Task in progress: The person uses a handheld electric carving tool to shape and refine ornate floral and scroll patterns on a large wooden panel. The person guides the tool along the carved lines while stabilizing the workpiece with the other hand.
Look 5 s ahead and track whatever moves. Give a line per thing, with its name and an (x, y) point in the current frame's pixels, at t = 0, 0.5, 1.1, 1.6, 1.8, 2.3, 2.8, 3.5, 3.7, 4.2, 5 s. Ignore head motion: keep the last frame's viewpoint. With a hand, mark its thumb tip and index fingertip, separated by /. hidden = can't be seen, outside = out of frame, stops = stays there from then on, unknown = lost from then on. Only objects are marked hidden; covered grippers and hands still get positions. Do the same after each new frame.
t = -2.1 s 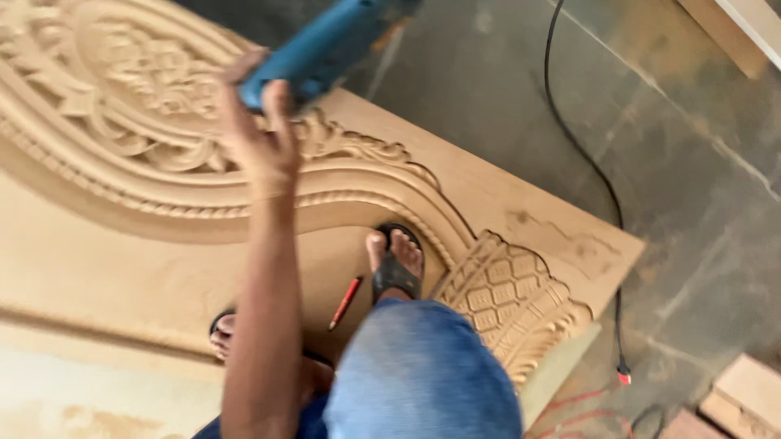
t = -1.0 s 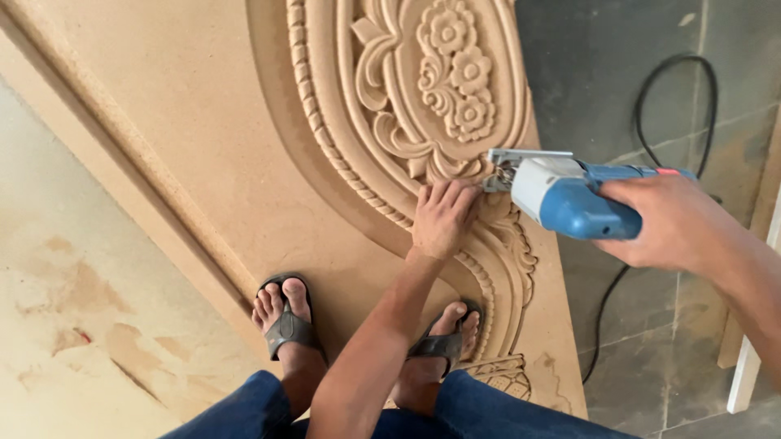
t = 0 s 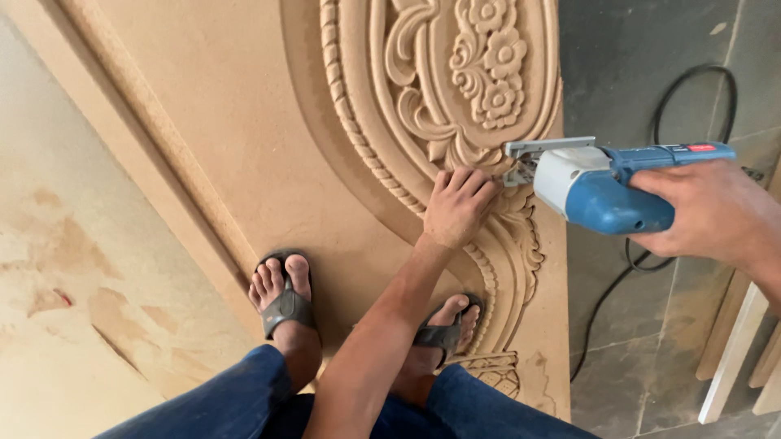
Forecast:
blue corded electric jigsaw: (607, 185) (600, 193) (610, 177) (613, 168) (613, 169) (614, 168) (611, 157) (607, 155) (609, 157) (613, 156) (616, 157)
left hand: (495, 197)/(497, 186) (496, 196)/(499, 182) (503, 194)/(501, 177) (514, 193)/(501, 144) (515, 193)/(501, 143) (514, 193)/(500, 143) (516, 191)/(499, 142) (517, 194)/(495, 149) stops
right hand: (636, 233)/(636, 195) (638, 240)/(644, 207) (649, 219)/(646, 189) (657, 209)/(645, 183) (656, 208)/(643, 185) (663, 208)/(642, 180) (669, 189)/(632, 162) (677, 187)/(644, 172) (676, 190)/(643, 175) (684, 193)/(642, 171) (687, 194)/(639, 165)

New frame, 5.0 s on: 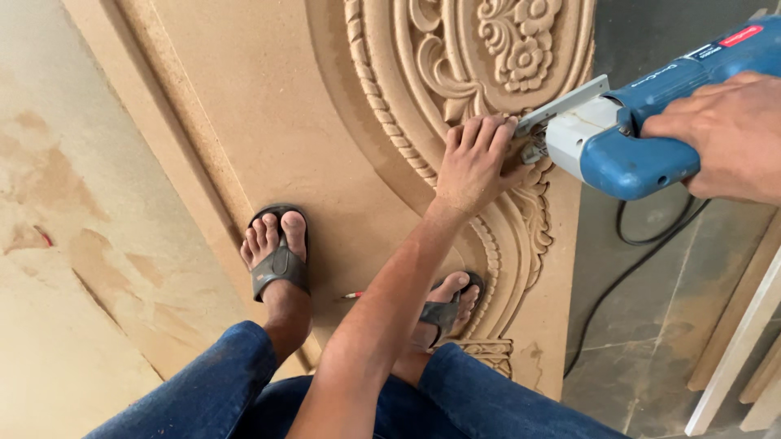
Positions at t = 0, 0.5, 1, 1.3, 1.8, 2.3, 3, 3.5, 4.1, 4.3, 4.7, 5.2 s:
blue corded electric jigsaw: (632, 137) (627, 151) (625, 164) (620, 160) (631, 150) (627, 150) (622, 144) (623, 144) (630, 152) stops
left hand: (525, 172)/(511, 116) (528, 163)/(513, 127) (527, 159)/(510, 152) (521, 160)/(512, 151) (516, 175)/(512, 162) stops
right hand: (701, 178)/(654, 146) (669, 206)/(664, 176) (662, 209)/(661, 182) (655, 209)/(660, 178) (671, 195)/(653, 162) (672, 187)/(646, 159) (692, 186)/(647, 159) (694, 189)/(647, 156) (675, 203)/(656, 170) (668, 198)/(656, 171) (663, 197)/(651, 171) (670, 202)/(657, 176)

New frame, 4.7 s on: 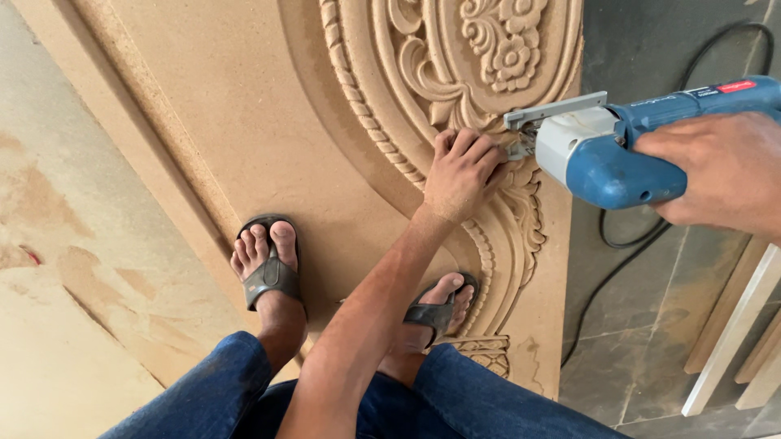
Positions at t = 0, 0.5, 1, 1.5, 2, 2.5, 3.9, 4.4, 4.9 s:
blue corded electric jigsaw: (615, 149) (621, 149) (612, 159) (610, 160) (608, 162) (592, 173) (542, 182) (541, 173) (535, 180)
left hand: (504, 171)/(501, 156) (504, 173)/(503, 157) (505, 167)/(499, 155) (505, 170)/(499, 158) (506, 172)/(496, 160) (500, 170)/(493, 156) (449, 102)/(473, 52) (445, 98)/(472, 44) (440, 101)/(465, 46)
right hand: (659, 193)/(647, 167) (667, 198)/(653, 171) (649, 209)/(650, 174) (650, 205)/(647, 178) (647, 205)/(645, 181) (627, 221)/(627, 190) (543, 226)/(548, 213) (536, 221)/(538, 215) (528, 225)/(528, 219)

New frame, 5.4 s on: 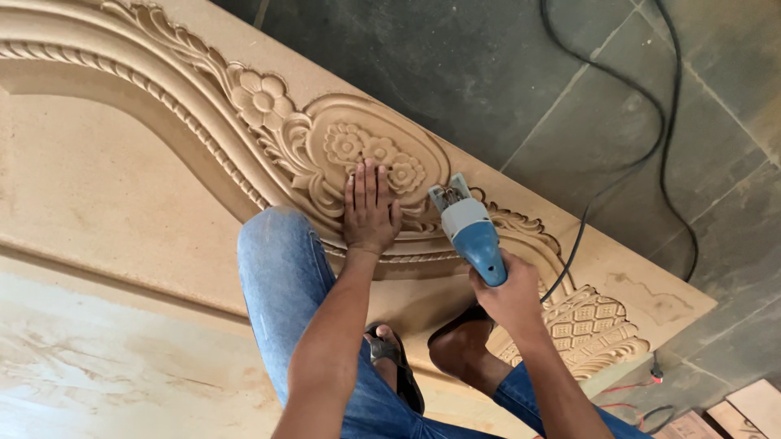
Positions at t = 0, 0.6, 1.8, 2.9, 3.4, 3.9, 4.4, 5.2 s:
blue corded electric jigsaw: (470, 229) (469, 233) (464, 229) (462, 225) stops
right hand: (473, 268)/(480, 258) (469, 273)/(479, 260) (467, 268)/(478, 263) (459, 265)/(468, 253) (447, 264)/(457, 263) (441, 256)/(448, 264) (438, 254)/(443, 257) (442, 255)/(448, 257)

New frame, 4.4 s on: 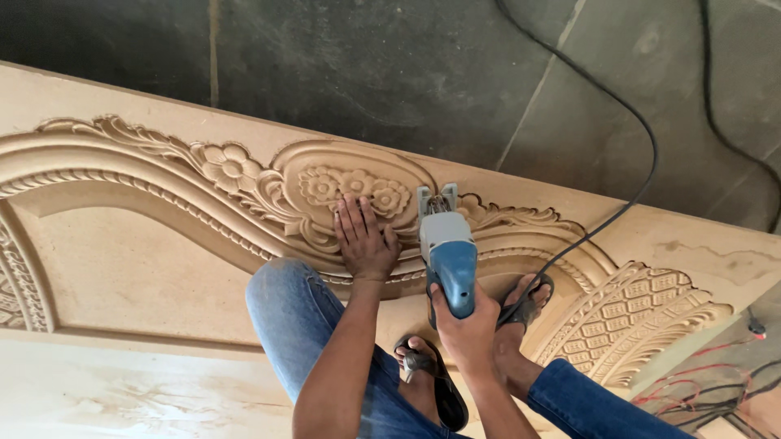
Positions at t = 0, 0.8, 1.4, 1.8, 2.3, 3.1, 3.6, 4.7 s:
blue corded electric jigsaw: (448, 248) (451, 249) (451, 244) (452, 242) (452, 238) (456, 239) (458, 242) (460, 234)
right hand: (435, 286)/(442, 285) (438, 286)/(447, 285) (437, 282)/(447, 282) (438, 279)/(448, 278) (439, 277)/(449, 277) (445, 277)/(456, 280) (447, 278)/(455, 279) (452, 272)/(462, 268)

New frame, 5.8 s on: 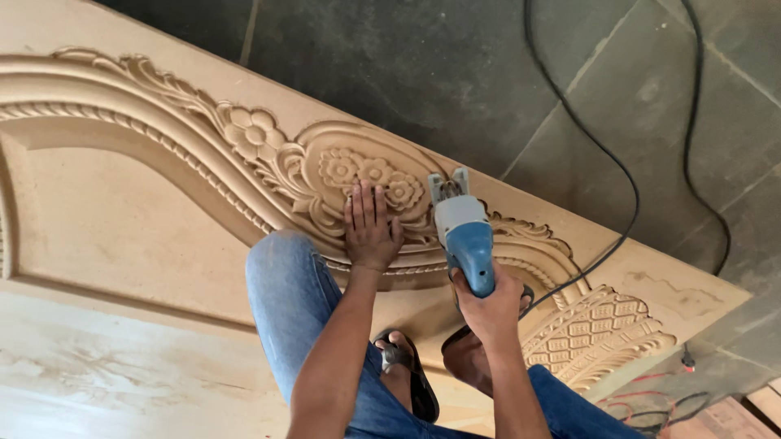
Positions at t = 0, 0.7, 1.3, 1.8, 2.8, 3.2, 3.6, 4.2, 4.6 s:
left hand: (396, 217)/(377, 187) (387, 204)/(361, 176) (389, 205)/(362, 176) (389, 205)/(363, 176) (390, 203)/(365, 174) (391, 200)/(367, 171) stops
right hand: (456, 270)/(468, 266) (457, 277)/(468, 269) (460, 272)/(471, 268) (462, 270)/(470, 265) (464, 270)/(475, 263) (466, 266)/(476, 256) (466, 264)/(475, 256) (471, 262)/(480, 249) (474, 263)/(483, 254)

